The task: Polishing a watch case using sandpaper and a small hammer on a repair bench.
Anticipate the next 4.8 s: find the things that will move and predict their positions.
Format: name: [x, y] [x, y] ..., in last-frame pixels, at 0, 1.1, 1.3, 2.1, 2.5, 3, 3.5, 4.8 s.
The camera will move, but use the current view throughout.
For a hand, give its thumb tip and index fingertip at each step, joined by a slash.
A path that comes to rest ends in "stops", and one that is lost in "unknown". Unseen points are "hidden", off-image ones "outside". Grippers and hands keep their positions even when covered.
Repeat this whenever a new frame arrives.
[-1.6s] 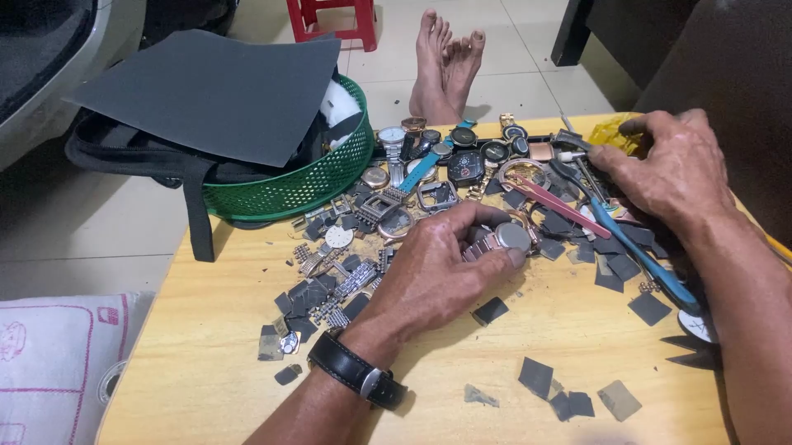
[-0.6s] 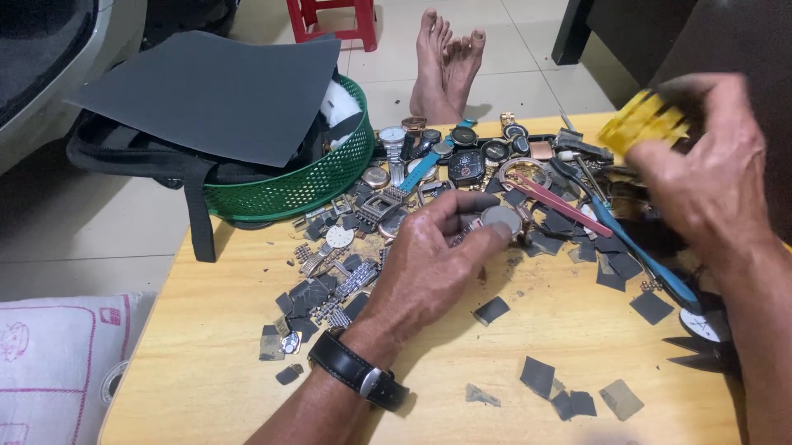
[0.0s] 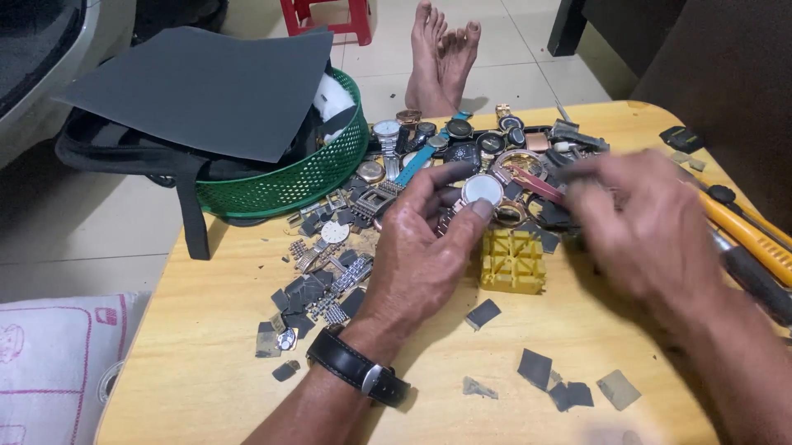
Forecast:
metal bracelet watch: [479, 193] [483, 201] [485, 203] [483, 205] [482, 194] [488, 211] [463, 184] [489, 216]
yellow plastic holder block: [512, 261] [512, 261] [512, 261] [512, 261] [512, 261] [512, 261] [508, 271] [496, 267]
metal pin punch: hidden hidden hidden [565, 123] [558, 143] [548, 171] [535, 205] hidden
left hand: [483, 213]/[470, 165] [486, 220]/[471, 169] [489, 220]/[474, 170] [486, 221]/[494, 191] [476, 194]/[482, 186] [475, 204]/[493, 212] [457, 200]/[460, 163] [468, 243]/[499, 203]
right hand: [571, 200]/[575, 197] [610, 130]/[624, 133] [604, 134]/[631, 143] [571, 139]/[572, 127] [510, 188]/[501, 186] [513, 209]/[509, 190] [545, 220]/[538, 210] [522, 243]/[542, 213]

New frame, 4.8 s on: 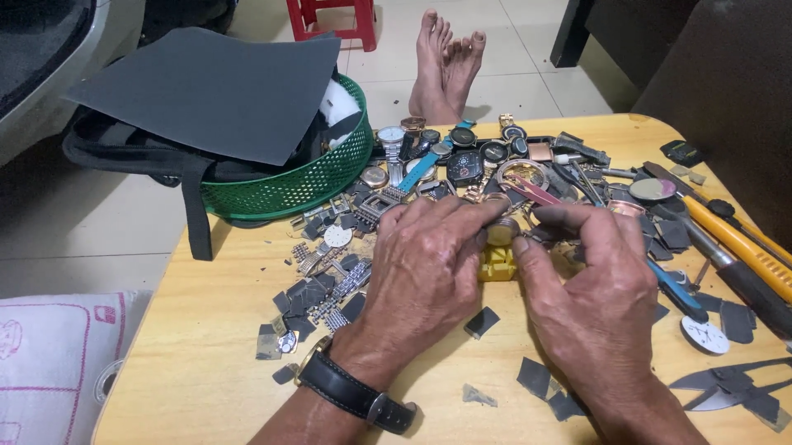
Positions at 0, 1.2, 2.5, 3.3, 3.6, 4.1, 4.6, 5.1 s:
metal bracelet watch: [493, 220] [487, 238] stops
metal pin punch: hidden [552, 218] [565, 216] [560, 220] [559, 221] [558, 218] [525, 230] [536, 225]
left hand: [471, 246]/[502, 207] [504, 247]/[504, 227] [511, 252]/[504, 233] [504, 251]/[507, 241] [506, 252]/[507, 236] [509, 254]/[511, 238] [510, 253]/[508, 236] [513, 258]/[501, 246]
right hand: [524, 247]/[544, 218] [563, 215]/[558, 228] [549, 219]/[549, 224] [538, 217]/[542, 230] [541, 212]/[544, 230] [536, 209]/[538, 228] [535, 229]/[523, 223] [523, 240]/[534, 202]

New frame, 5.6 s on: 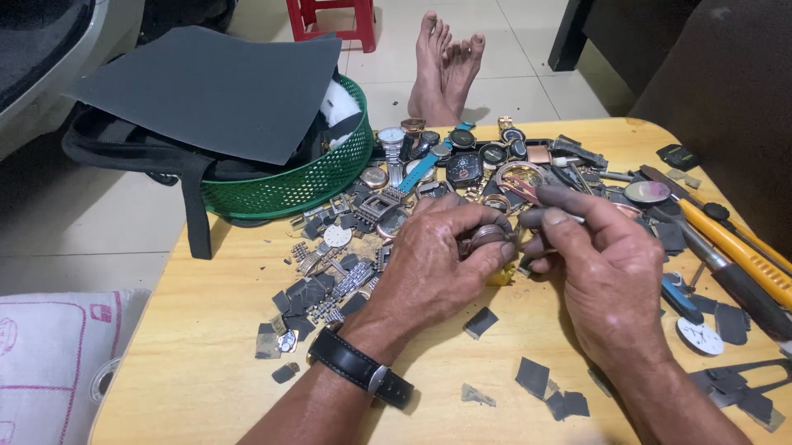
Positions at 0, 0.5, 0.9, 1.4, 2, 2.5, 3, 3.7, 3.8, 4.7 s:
metal bracelet watch: [485, 236] [465, 234] [467, 236] [466, 234] [469, 235] stops
metal pin punch: [559, 216] [568, 214] [543, 224] [530, 223] [533, 220] [528, 218] [525, 209] [522, 209] [521, 209] [518, 218]
left hand: [505, 253]/[502, 240] [481, 238]/[487, 228] [478, 248]/[486, 234] [475, 244]/[483, 236] [476, 246]/[486, 238] [479, 249]/[482, 254] [479, 249]/[482, 250] [496, 236]/[498, 245] stops
right hand: [553, 221]/[543, 189] [557, 228]/[557, 198] [531, 228]/[520, 232] [520, 225]/[507, 232] [518, 218]/[509, 232] [511, 218]/[517, 244] [504, 211]/[519, 245] [506, 208]/[515, 242] [504, 209]/[511, 242] [536, 225]/[519, 203]

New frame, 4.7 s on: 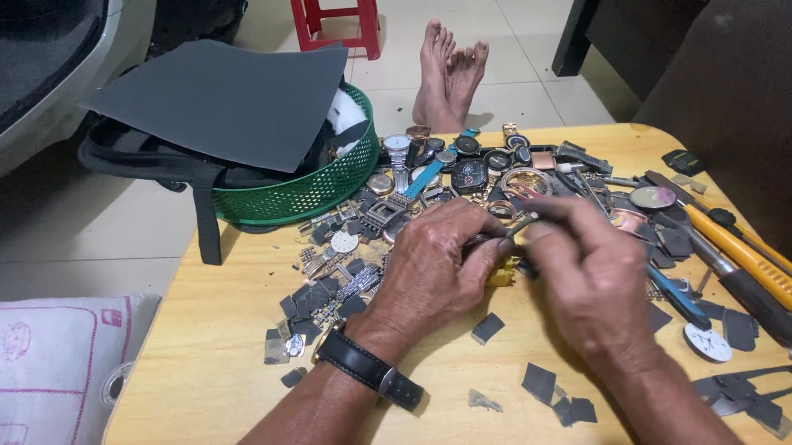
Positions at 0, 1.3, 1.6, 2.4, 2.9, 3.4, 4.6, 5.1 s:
left hand: [500, 245]/[499, 255] [483, 252]/[481, 257] [485, 252]/[480, 255] [482, 251]/[479, 263] [485, 254]/[483, 264] [492, 251]/[483, 260] [487, 248]/[494, 250] [497, 249]/[502, 256]
right hand: [539, 231]/[522, 209] [522, 231]/[518, 245] [524, 231]/[516, 240] [520, 231]/[514, 237] [517, 233]/[509, 241] [508, 234]/[509, 245] [494, 235]/[496, 243] [580, 213]/[538, 207]

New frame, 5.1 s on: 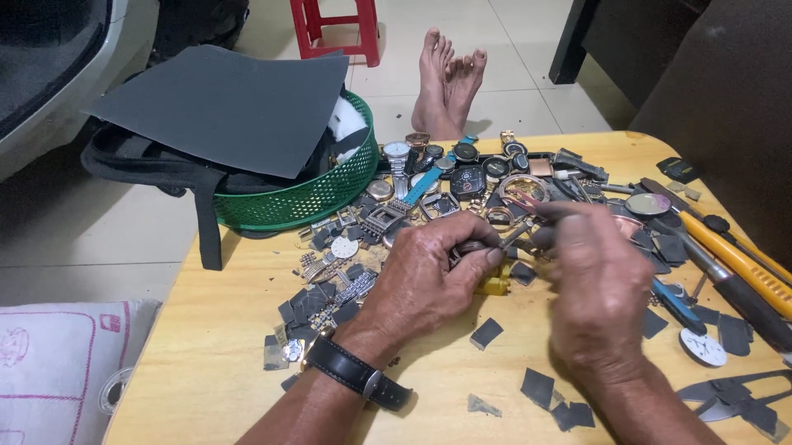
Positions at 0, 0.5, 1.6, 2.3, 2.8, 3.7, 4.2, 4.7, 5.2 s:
small hammer with white tip: [584, 194] [584, 194] [584, 194] [584, 194] [584, 194] [625, 189] [621, 216] [608, 237] [599, 237]
right hand: [576, 221]/[536, 215] [615, 205]/[620, 203] [619, 236]/[638, 244] [619, 253]/[646, 255] [616, 263]/[642, 238] [600, 252]/[604, 236] [619, 231]/[595, 223] [631, 235]/[589, 240] [619, 249]/[595, 265]

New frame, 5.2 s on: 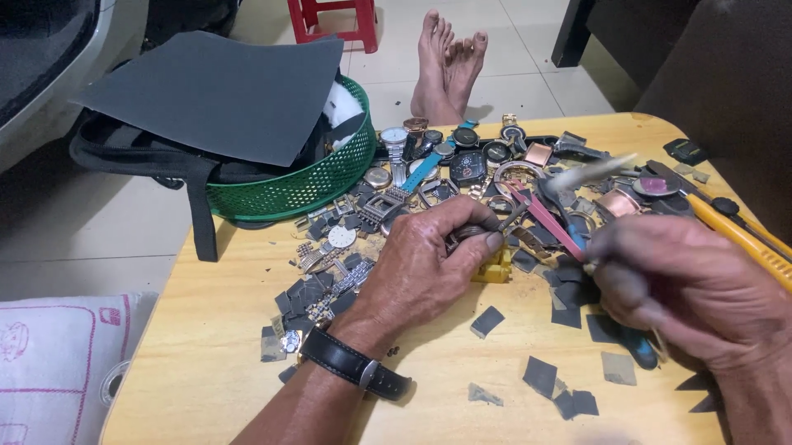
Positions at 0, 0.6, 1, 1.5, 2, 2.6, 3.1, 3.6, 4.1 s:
small hammer with white tip: [603, 216] [578, 241] [606, 212] [592, 225] [571, 241] [572, 241] [636, 209] [608, 217] [637, 210]
right hand: [624, 232]/[599, 249] [604, 242]/[593, 266] [637, 213]/[608, 233] [618, 223]/[603, 252] [593, 241]/[574, 263] [588, 243]/[571, 264] [654, 214]/[625, 236] [631, 231]/[637, 270] [655, 209]/[636, 239]

